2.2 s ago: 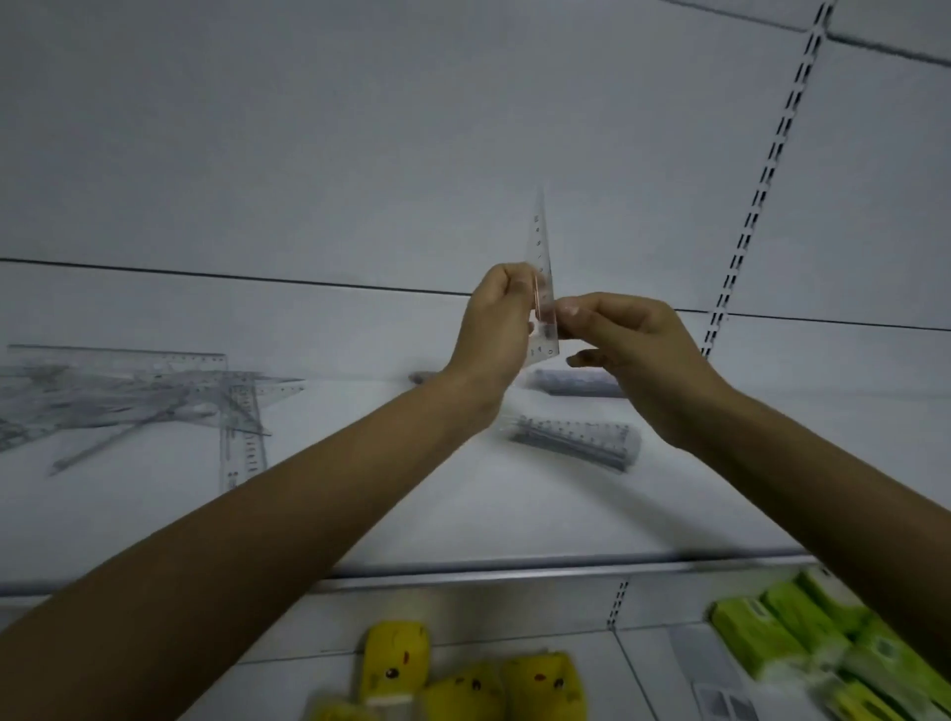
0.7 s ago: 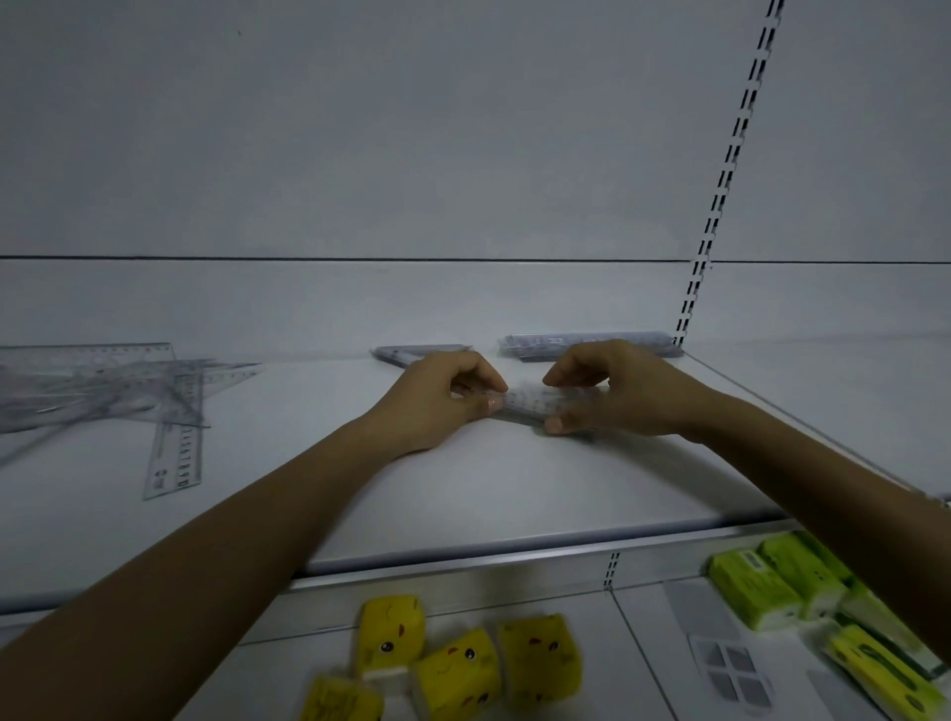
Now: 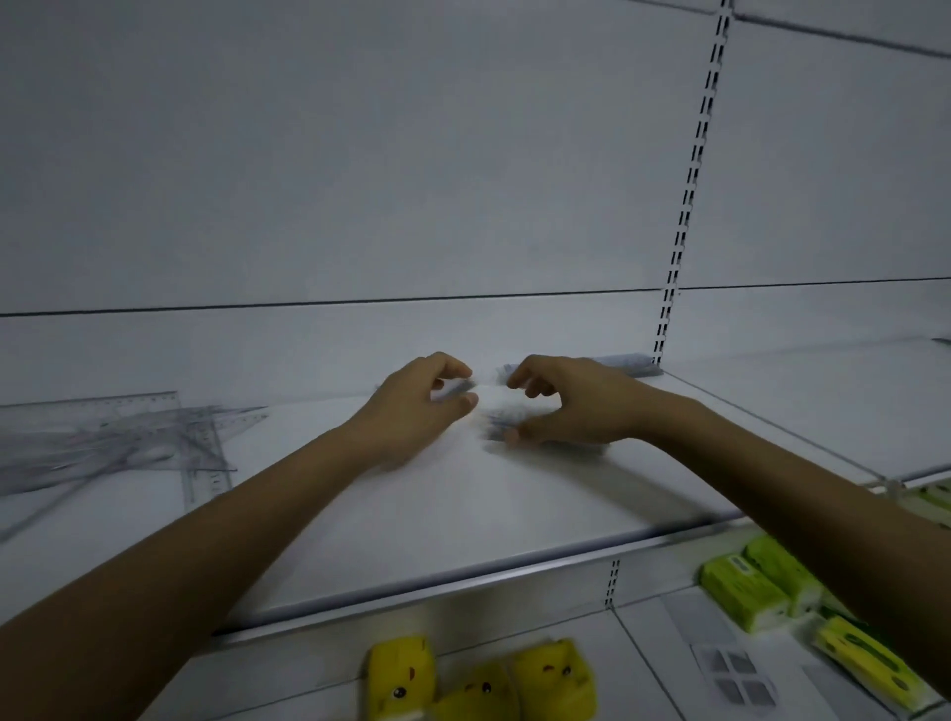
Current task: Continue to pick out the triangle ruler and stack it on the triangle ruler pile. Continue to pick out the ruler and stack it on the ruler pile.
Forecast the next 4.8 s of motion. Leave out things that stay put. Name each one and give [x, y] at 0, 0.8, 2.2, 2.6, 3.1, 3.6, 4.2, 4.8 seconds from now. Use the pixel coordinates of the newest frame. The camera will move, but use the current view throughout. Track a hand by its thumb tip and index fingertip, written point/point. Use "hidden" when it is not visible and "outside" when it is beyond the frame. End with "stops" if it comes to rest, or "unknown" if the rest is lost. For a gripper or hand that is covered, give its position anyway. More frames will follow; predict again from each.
small clear triangle ruler: hidden hidden outside outside outside [152, 266] [384, 306] [384, 369]
clear long triangle ruler: hidden hidden outside outside outside [163, 315] [475, 300] [441, 353]
left hand: [475, 389]/[472, 371] outside/[18, 433] outside outside/[4, 398] outside [189, 302]/[191, 301] [403, 315]/[416, 322] [386, 377]/[384, 393]
right hand: [501, 436]/[504, 382] [69, 473]/[113, 431] [63, 394]/[19, 407] [61, 384]/[38, 392] outside [202, 303]/[237, 338] [483, 327]/[483, 305] [448, 378]/[443, 338]

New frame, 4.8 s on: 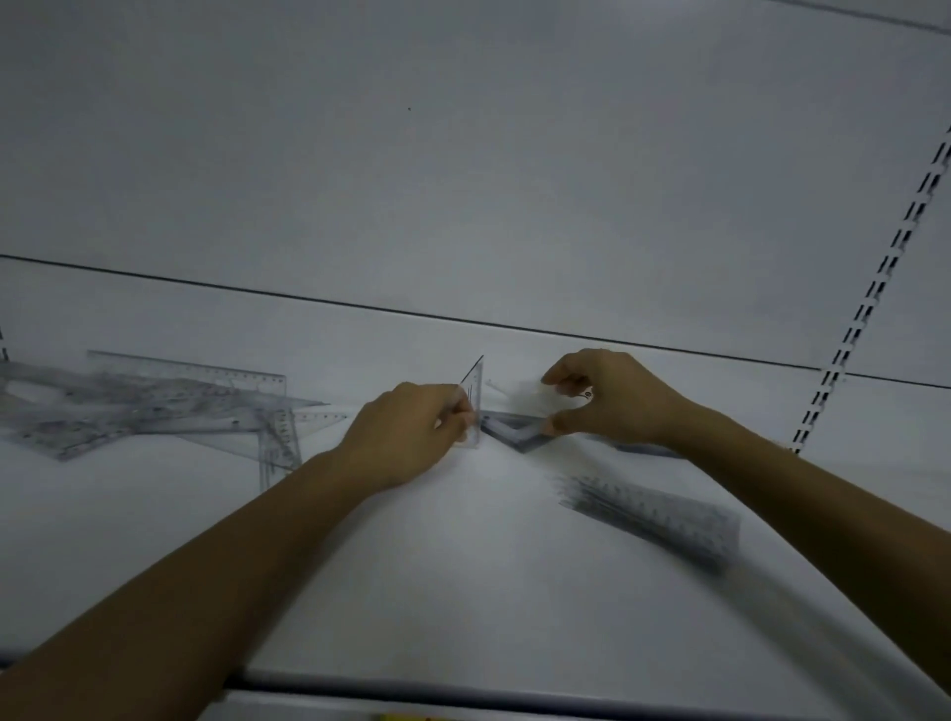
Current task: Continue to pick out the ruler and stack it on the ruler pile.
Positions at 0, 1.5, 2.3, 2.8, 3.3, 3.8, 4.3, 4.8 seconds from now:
small clear triangle ruler: [471, 398] [545, 433] [549, 407] [534, 368] [492, 365] [511, 399] [493, 422] [459, 422]
clear long triangle ruler: [538, 397] [654, 522] hidden hidden hidden hidden hidden hidden
left hand: [471, 408]/[466, 424] [532, 406]/[532, 438] [550, 398]/[582, 398] [507, 368]/[544, 369] [482, 362]/[512, 367] [479, 401]/[459, 433] [472, 400]/[453, 427] [456, 385]/[471, 352]
right hand: [539, 424]/[540, 376] [575, 466]/[577, 409] [530, 444]/[546, 385] [548, 407]/[624, 274] [490, 414]/[498, 339] [508, 424]/[513, 375] [500, 444]/[512, 434] [436, 454]/[460, 421]

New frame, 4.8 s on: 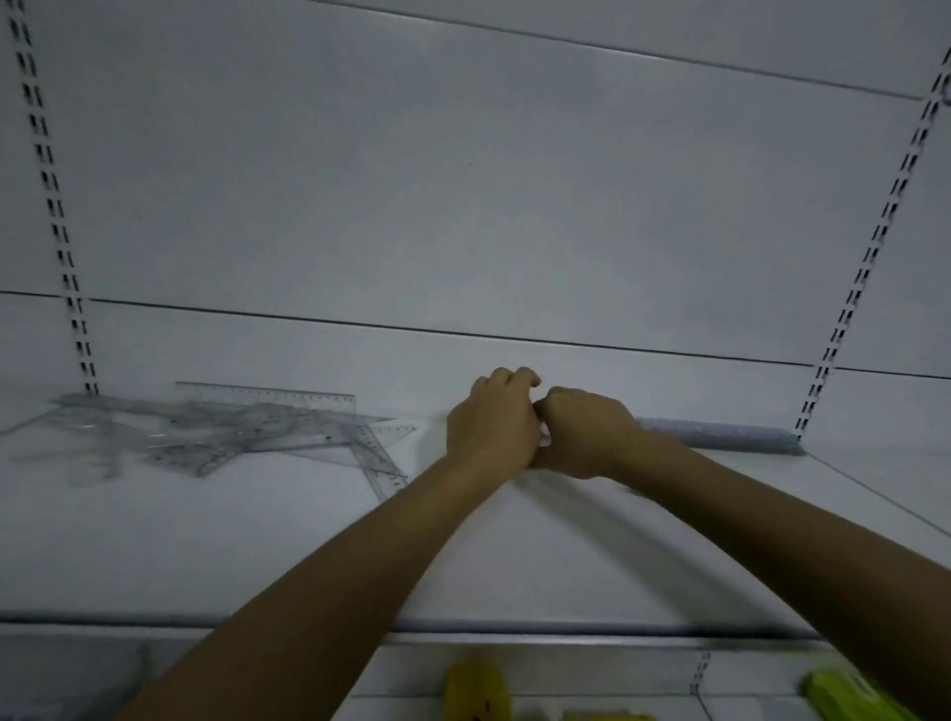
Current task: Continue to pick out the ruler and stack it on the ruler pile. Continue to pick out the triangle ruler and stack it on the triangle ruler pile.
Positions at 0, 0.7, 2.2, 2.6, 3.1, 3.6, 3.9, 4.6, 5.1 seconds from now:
small clear triangle ruler: [531, 426] [492, 427] hidden hidden hidden hidden hidden hidden hidden
small numbered triangle ruler: hidden hidden [233, 406] [248, 405] [337, 374] [595, 382] [635, 405] [589, 424] [587, 417]
clear long triangle ruler: hidden hidden [269, 419] [294, 400] [375, 348] [640, 412] [690, 394] [693, 448] [690, 485]
left hand: [528, 395]/[534, 366] [216, 466]/[254, 416] [168, 370]/[196, 364] [199, 385]/[207, 355] [310, 355]/[300, 299] [624, 381]/[615, 382] [672, 405]/[659, 390] [615, 418]/[617, 412] [607, 412]/[613, 403]
right hand: [513, 454]/[525, 426] [327, 443]/[347, 436] [233, 415]/[231, 400] [253, 429]/[272, 400] [319, 391]/[346, 303] [647, 363]/[657, 376] [726, 385]/[740, 383] [715, 470]/[710, 427] [714, 502]/[718, 491]

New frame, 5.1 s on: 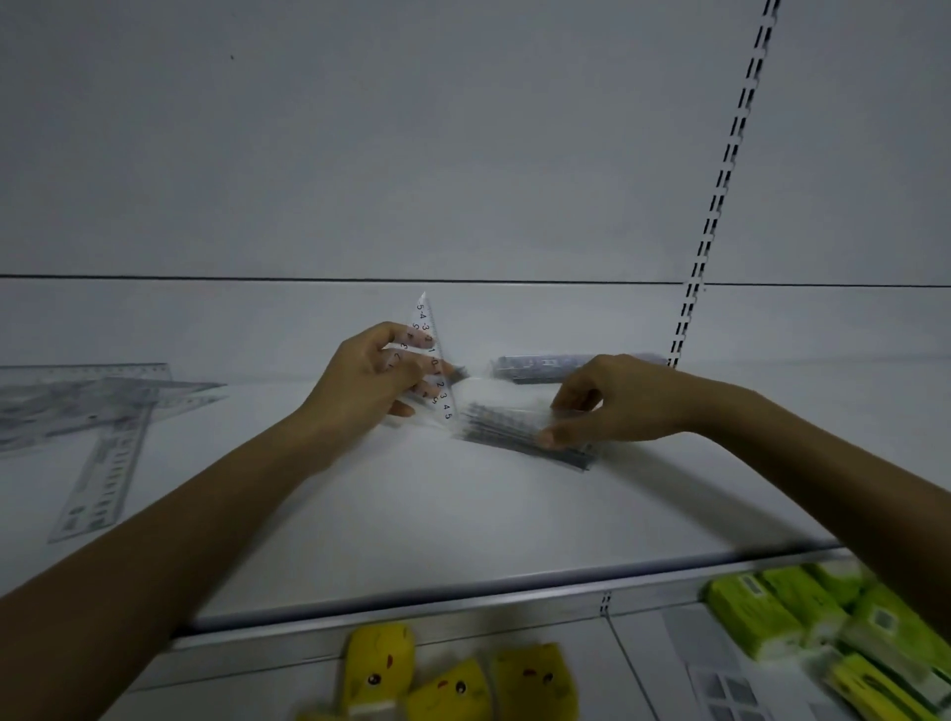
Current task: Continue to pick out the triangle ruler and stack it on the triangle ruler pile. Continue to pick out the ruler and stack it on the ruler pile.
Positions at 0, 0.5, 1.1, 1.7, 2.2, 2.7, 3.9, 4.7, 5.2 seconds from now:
small numbered triangle ruler: [423, 361] [369, 322] [409, 368] [381, 373] [405, 377] [405, 377] [405, 377] hidden hidden
clear numbered straight ruler: [104, 473] [104, 473] [104, 473] [104, 473] [60, 459] [142, 480] [104, 369] outside [475, 179]
clear stencil straight ruler: hidden hidden hidden hidden hidden hidden hidden outside [411, 220]
left hand: [426, 353]/[432, 343] [370, 308]/[376, 305] [356, 344]/[341, 332] [345, 362]/[333, 341] [43, 405]/[33, 357] outside/[48, 408] outside outside [403, 288]/[399, 240]
right hand: [537, 441]/[557, 428] [421, 351]/[405, 322] [435, 346]/[439, 356] [374, 353]/[383, 357] [10, 489]/[124, 465] [63, 438]/[132, 423] [121, 404]/[125, 374] [6, 303]/outside [497, 181]/[486, 166]

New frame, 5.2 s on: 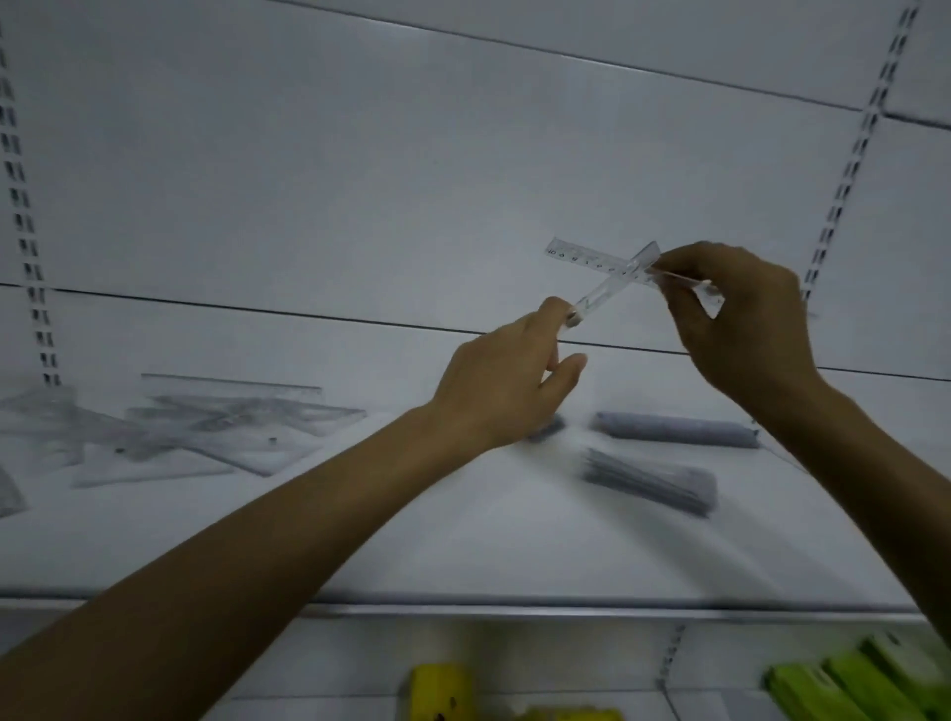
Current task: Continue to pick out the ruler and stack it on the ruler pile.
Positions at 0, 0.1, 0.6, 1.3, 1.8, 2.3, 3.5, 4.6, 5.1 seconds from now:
clear numbered straight ruler: [654, 274] [713, 297] [711, 356] [664, 419] [707, 401] [707, 401] [707, 401] hidden hidden
clear stencil straight ruler: [594, 297] [657, 325] [713, 341] [671, 370] [695, 362] [716, 349] [740, 325] [682, 410] [706, 408]
left hand: [584, 348]/[577, 311] [619, 361]/[612, 335] [661, 364]/[648, 350] [612, 385]/[603, 371] [640, 402]/[641, 363] [651, 395]/[638, 361] [670, 403]/[663, 355] [613, 403]/[601, 384] [632, 404]/[626, 411]
right hand: [664, 274]/[653, 262] [726, 298]/[710, 285] [700, 370]/[688, 362] [683, 414]/[665, 411] [657, 382]/[647, 384] [722, 346]/[711, 325] [710, 356]/[703, 337] [664, 407]/[652, 411] [688, 421]/[721, 400]

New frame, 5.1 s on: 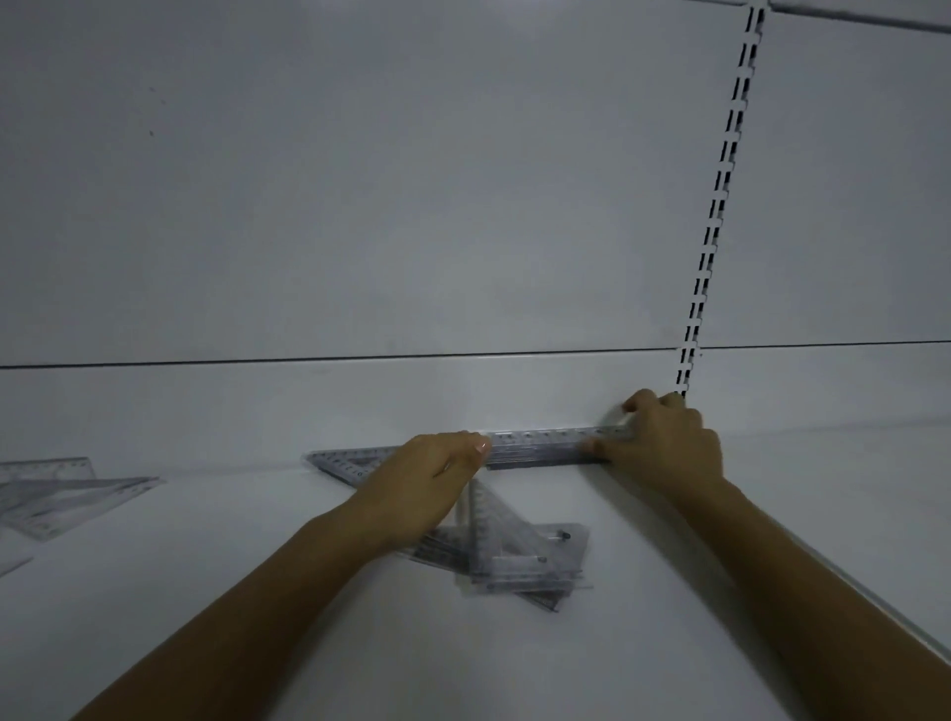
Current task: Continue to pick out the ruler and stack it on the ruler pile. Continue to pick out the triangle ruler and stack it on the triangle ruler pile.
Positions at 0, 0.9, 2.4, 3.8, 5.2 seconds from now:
clear stencil straight ruler: [565, 442] [561, 439] [645, 424] stops
clear plastic triangle ruler: hidden hidden outside outside [366, 414]
left hand: [484, 438]/[494, 440] [482, 442]/[496, 435] outside outside [408, 406]/[372, 454]
right hand: [586, 438]/[629, 403] [595, 423]/[633, 394] outside outside [437, 445]/[422, 425]

